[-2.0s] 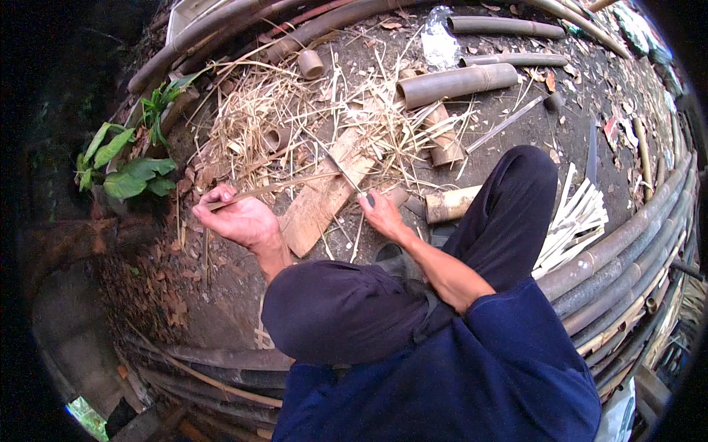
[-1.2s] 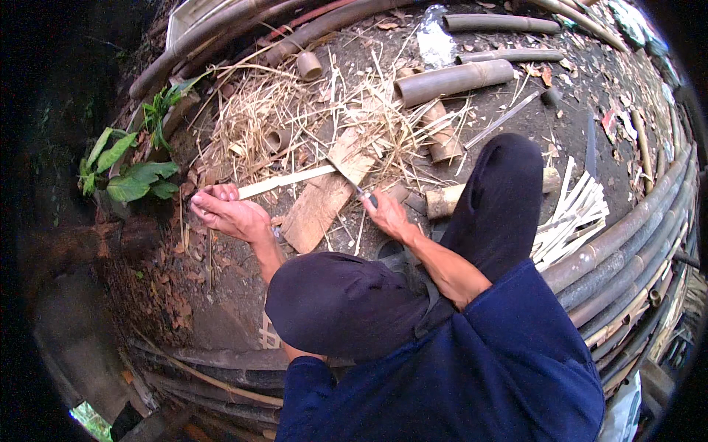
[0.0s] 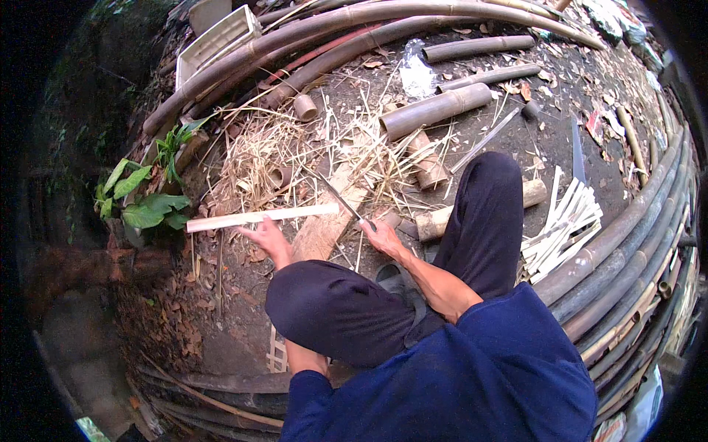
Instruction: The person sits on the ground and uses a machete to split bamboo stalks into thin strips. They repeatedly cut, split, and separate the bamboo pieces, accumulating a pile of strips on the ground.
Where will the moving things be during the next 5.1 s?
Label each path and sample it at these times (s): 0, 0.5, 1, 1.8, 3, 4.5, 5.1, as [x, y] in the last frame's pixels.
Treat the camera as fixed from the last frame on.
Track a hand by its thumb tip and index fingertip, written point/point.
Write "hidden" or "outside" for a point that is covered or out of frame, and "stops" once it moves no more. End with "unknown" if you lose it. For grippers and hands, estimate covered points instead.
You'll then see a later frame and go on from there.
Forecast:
black-handled machete: [340, 200] [334, 204] [289, 216] [329, 201] [253, 224] [293, 209] [326, 199]
flat bamboo strip: [263, 217] [260, 211] [267, 220] [272, 212] stops
left hand: [265, 218]/[246, 221] [265, 211]/[268, 213] [202, 228]/[219, 225] [198, 213]/[213, 208] [203, 220]/[221, 221] [203, 228]/[228, 234] [200, 224]/[226, 227]
right hand: [362, 222]/[369, 226] [355, 225]/[364, 228] [310, 240]/[312, 232] [346, 220]/[355, 224] [293, 248]/[298, 238] [313, 231]/[321, 228] [341, 221]/[352, 221]

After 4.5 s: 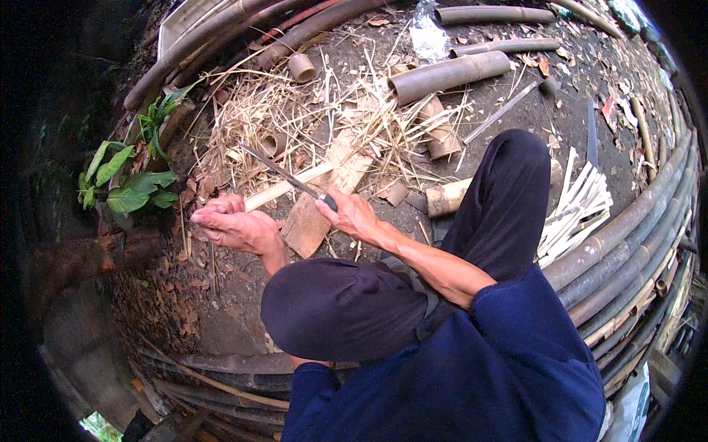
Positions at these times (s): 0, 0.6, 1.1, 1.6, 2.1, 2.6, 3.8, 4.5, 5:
black-handled machete: [292, 180] [329, 166] [307, 185] [306, 198] [299, 190] [345, 173] [333, 163] [338, 175] [342, 177]
flat bamboo strip: [279, 190] [274, 186] [252, 180] [253, 174] [255, 179] [258, 189] [277, 200] stops
left hand: [190, 217]/[219, 219] [186, 211]/[216, 211] [175, 188]/[181, 177] [187, 174]/[192, 173] [192, 179]/[197, 179] [180, 214]/[198, 202] [189, 250]/[218, 243] [189, 255]/[217, 245] [200, 243]/[225, 228]
right hand: [316, 205]/[324, 200] [346, 192]/[357, 191] [341, 214]/[347, 210] [348, 224]/[357, 214] [336, 215]/[343, 209] [370, 197]/[380, 200] [350, 188]/[355, 190] [352, 194]/[358, 193] [358, 195]/[366, 195]

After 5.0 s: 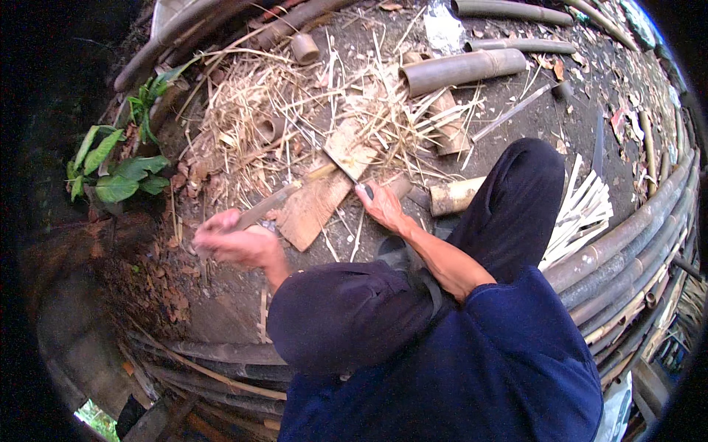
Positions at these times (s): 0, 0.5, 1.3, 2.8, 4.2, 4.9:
black-handled machete: [342, 169] [336, 159] [271, 193] [337, 165] [323, 181] [344, 131]
flat bamboo strip: [277, 198] [211, 187] [271, 210] [280, 207] [276, 209] [260, 168]
left hand: [191, 245]/[218, 227] [224, 190]/[233, 173] [183, 237]/[206, 233] [187, 258]/[212, 248] [191, 263]/[215, 255] [214, 175]/[228, 149]
right hand: [359, 189]/[366, 188] [356, 189]/[363, 191] [300, 223]/[306, 216] [354, 191]/[357, 196] [350, 204]/[357, 199] [367, 168]/[372, 174]

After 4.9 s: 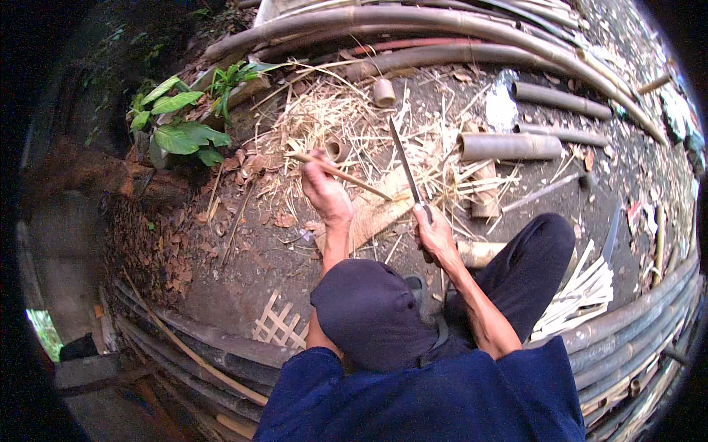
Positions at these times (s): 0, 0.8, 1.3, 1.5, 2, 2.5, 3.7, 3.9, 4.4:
black-handled machete: [407, 173] [395, 149] [397, 158] [391, 150] [383, 143] [417, 135] [422, 157] [420, 158] [415, 139]
flat bamboo strip: [341, 176] [388, 168] [392, 171] [393, 169] [388, 165] [399, 156] [409, 175] [407, 168] [407, 161]
left hand: [303, 166]/[318, 151] [381, 171]/[395, 178] [388, 174]/[399, 182] [386, 173]/[400, 178] [381, 172]/[396, 173] [399, 176]/[392, 162] [446, 126]/[429, 103] [450, 122]/[423, 109] [427, 90]/[409, 104]
right hand: [418, 209]/[418, 216] [433, 210]/[424, 180] [432, 214]/[423, 187] [430, 219]/[427, 184] [420, 223]/[418, 184] [442, 214]/[437, 179] [439, 193]/[440, 185] [435, 194]/[439, 185] [432, 173]/[435, 163]

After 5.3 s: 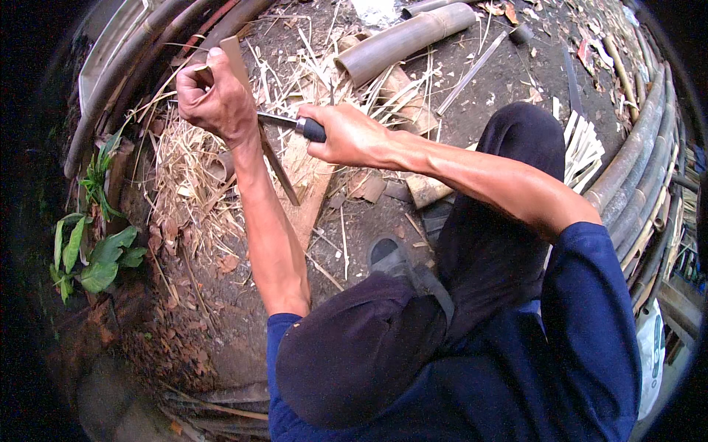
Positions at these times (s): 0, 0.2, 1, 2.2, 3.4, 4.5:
black-handled machete: [269, 118] [271, 119] [246, 265] [350, 252] stops
flat bamboo strip: [262, 138] [267, 149] [225, 267] [186, 267] [457, 113] [484, 114]
left hand: [215, 52]/[216, 73] [235, 35]/[236, 59] [163, 295]/[167, 296] [60, 351]/[69, 322] [372, 160]/[346, 159] [352, 140]/[338, 126]
right hand: [320, 133]/[317, 118] [319, 147]/[316, 133] [302, 279]/[298, 264] [352, 197]/[352, 154] [538, 104]/[549, 96] [524, 130]/[534, 128]

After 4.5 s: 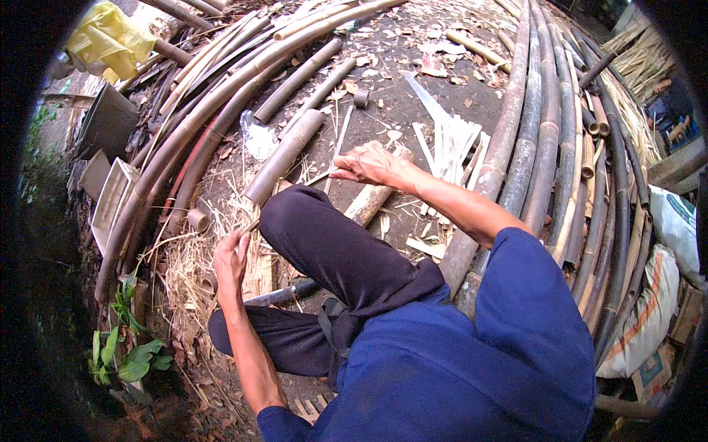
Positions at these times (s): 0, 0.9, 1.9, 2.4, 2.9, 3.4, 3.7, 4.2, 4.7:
black-handled machete: [273, 297] [273, 297] [307, 300] [273, 276] [265, 196] [252, 258] [256, 273] [182, 287] [156, 344]
flat bamboo strip: [303, 186] [441, 170] hidden hidden hidden hidden hidden hidden hidden
thick brown bamboo tube: [284, 156] [284, 156] [279, 153] [233, 203] [129, 235] [174, 278] [196, 285] [204, 298] [215, 308]
left hand: [243, 235]/[237, 231] [239, 257]/[234, 248] [265, 190]/[246, 167] [202, 247]/[214, 247] [122, 265]/[136, 227] [189, 275]/[171, 273] [197, 289]/[184, 285] [200, 317]/[184, 320] [220, 330]/[205, 335]
right hand: [334, 176]/[349, 169] [437, 183]/[446, 172] [321, 302]/[313, 283] [276, 274]/[287, 281] [288, 228]/[292, 226] [287, 271]/[290, 260] [295, 287]/[295, 273] [248, 307]/[232, 288] [227, 327]/[211, 309]

